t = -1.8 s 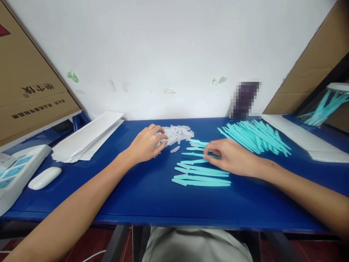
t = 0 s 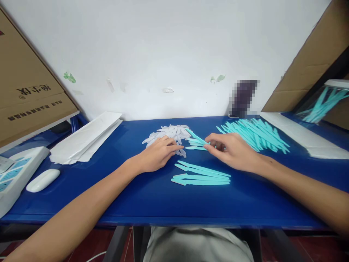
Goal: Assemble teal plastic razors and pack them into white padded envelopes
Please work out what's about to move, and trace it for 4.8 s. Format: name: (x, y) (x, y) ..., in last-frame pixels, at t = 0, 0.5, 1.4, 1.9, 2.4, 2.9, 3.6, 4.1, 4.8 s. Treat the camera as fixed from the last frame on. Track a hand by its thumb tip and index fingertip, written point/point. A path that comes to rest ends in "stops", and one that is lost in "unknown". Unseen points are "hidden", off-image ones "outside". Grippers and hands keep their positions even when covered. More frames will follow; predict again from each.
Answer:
pair of teal razors: (204, 143) (208, 148) (209, 152) (208, 152) (202, 154) (203, 153) (201, 154) (195, 156) (207, 145)
left hand: (175, 152)/(184, 149) (180, 154)/(183, 153) (181, 157)/(181, 156) (181, 157)/(181, 156) (182, 157)/(182, 156) (178, 151)/(181, 149) (181, 155)/(185, 156) (183, 157)/(187, 156) (169, 146)/(176, 149)
right hand: (206, 146)/(206, 148) (212, 150)/(216, 153) (215, 153)/(216, 155) (214, 154)/(212, 153) (207, 154)/(211, 158) (207, 153)/(212, 157) (207, 153)/(212, 158) (198, 155)/(204, 161) (208, 146)/(209, 145)

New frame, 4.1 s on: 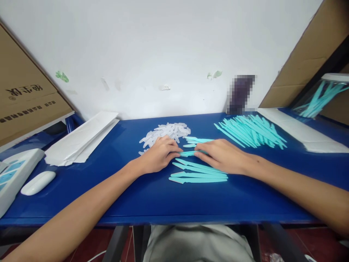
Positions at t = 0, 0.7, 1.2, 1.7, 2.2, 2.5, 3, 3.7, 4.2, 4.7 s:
pair of teal razors: (193, 154) (205, 143) (206, 141) (206, 141) hidden hidden hidden hidden hidden hidden
pair of teal razors: (200, 168) (200, 168) (197, 165) (200, 159) (203, 162) (201, 161) (204, 162) (201, 150) stops
clear razor cap: hidden (167, 148) (168, 148) (173, 150) (176, 151) stops
left hand: (181, 155)/(185, 155) (167, 144)/(173, 147) (166, 147)/(168, 148) (167, 149)/(172, 148) (173, 151)/(177, 148) (175, 154)/(178, 151) stops
right hand: (196, 153)/(202, 158) (206, 144)/(207, 143) (199, 169)/(195, 165) (201, 161)/(195, 159) (203, 164)/(210, 165) (202, 165)/(200, 162) (206, 164)/(209, 162) (205, 153)/(207, 154) (206, 150)/(207, 151) (205, 151)/(205, 151)

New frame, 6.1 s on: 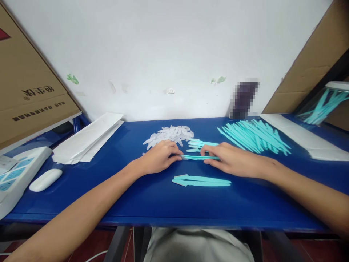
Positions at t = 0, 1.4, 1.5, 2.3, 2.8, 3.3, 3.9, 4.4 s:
pair of teal razors: (201, 158) (205, 146) (208, 145) (208, 145) hidden hidden hidden hidden
pair of teal razors: (201, 181) (201, 181) (201, 181) (200, 174) (201, 172) (207, 177) (201, 148) (205, 147)
left hand: (182, 159)/(185, 157) (186, 138)/(192, 133) (192, 135)/(197, 133) (186, 139)/(189, 136) (189, 139)/(188, 136) (176, 146)/(180, 145) (164, 147)/(165, 146) (161, 155)/(168, 152)
right hand: (204, 162)/(203, 160) (207, 148)/(208, 147) (205, 150)/(213, 153) (201, 179)/(203, 174) (202, 177)/(205, 173) (211, 178)/(211, 175) (205, 153)/(195, 147) (204, 152)/(201, 153)

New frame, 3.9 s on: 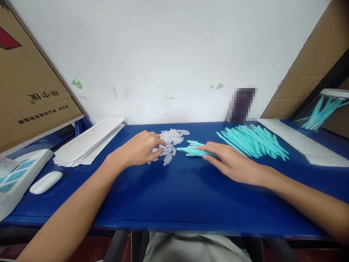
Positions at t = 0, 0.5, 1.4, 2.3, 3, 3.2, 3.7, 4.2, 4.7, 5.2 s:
pair of teal razors: (200, 152) (204, 151) (201, 153) (201, 153) (201, 152) (202, 152) (202, 152) (207, 145) stops
clear razor cap: (168, 160) (168, 160) (168, 160) (178, 164) (178, 162) (178, 162) (179, 166) stops
left hand: (164, 151)/(166, 149) (161, 159)/(169, 156) unknown
right hand: (204, 158)/(195, 151) (204, 157)/(201, 157) (203, 156)/(198, 159) (204, 155)/(195, 151) (204, 156)/(194, 150) (204, 155)/(196, 151) (205, 154)/(196, 150) (206, 146)/(200, 142) (209, 143)/(202, 141) (209, 146)/(204, 145)

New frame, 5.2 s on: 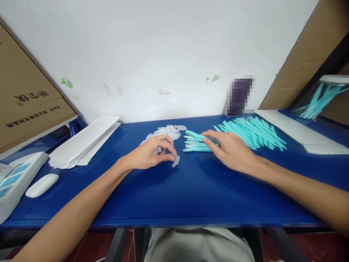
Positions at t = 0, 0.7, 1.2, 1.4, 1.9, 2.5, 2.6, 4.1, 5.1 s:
pair of teal razors: (205, 139) (205, 143) (203, 145) (203, 144) (200, 148) (196, 154) (197, 157) (192, 163) hidden
clear razor cap: (176, 162) (170, 165) (169, 164) (172, 168) (168, 163) (170, 164) (171, 164) (184, 163) hidden
left hand: (176, 159)/(178, 158) (172, 165)/(175, 167) (165, 170)/(170, 171) (171, 173)/(174, 173) (168, 162)/(168, 161) (170, 167)/(168, 165) (171, 167)/(170, 163) (185, 165)/(186, 166) (114, 129)/(97, 120)
right hand: (205, 140)/(201, 139) (205, 143)/(204, 148) (202, 148)/(204, 152) (202, 147)/(203, 152) (201, 150)/(200, 155) (200, 156)/(199, 160) (200, 158)/(199, 163) (199, 165)/(197, 167) (211, 153)/(206, 143)

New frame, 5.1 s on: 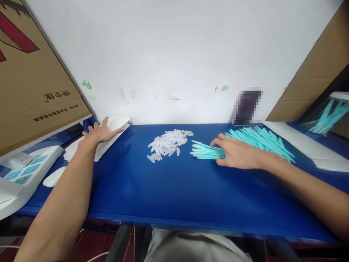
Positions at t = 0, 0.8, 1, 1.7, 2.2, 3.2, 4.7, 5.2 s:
bunch of capped teal razors: (212, 152) (216, 151) (212, 151) (211, 158) (214, 161) (201, 136) hidden hidden
white padded envelope: (101, 137) (86, 63) (100, 82) (142, 123) (130, 122) (150, 158) outside (326, 139)
left hand: (125, 129)/(110, 120) (104, 79)/(108, 72) (108, 91)/(125, 86) (139, 114)/(149, 114) (130, 114)/(138, 113) (156, 149)/(160, 136) (193, 138)/(217, 145) (114, 120)/(122, 122)
right hand: (217, 159)/(212, 149) (221, 159)/(213, 144) (220, 157)/(213, 147) (221, 156)/(210, 155) (227, 158)/(215, 157) (209, 129)/(202, 132) (324, 109)/(319, 108) (290, 120)/(294, 120)

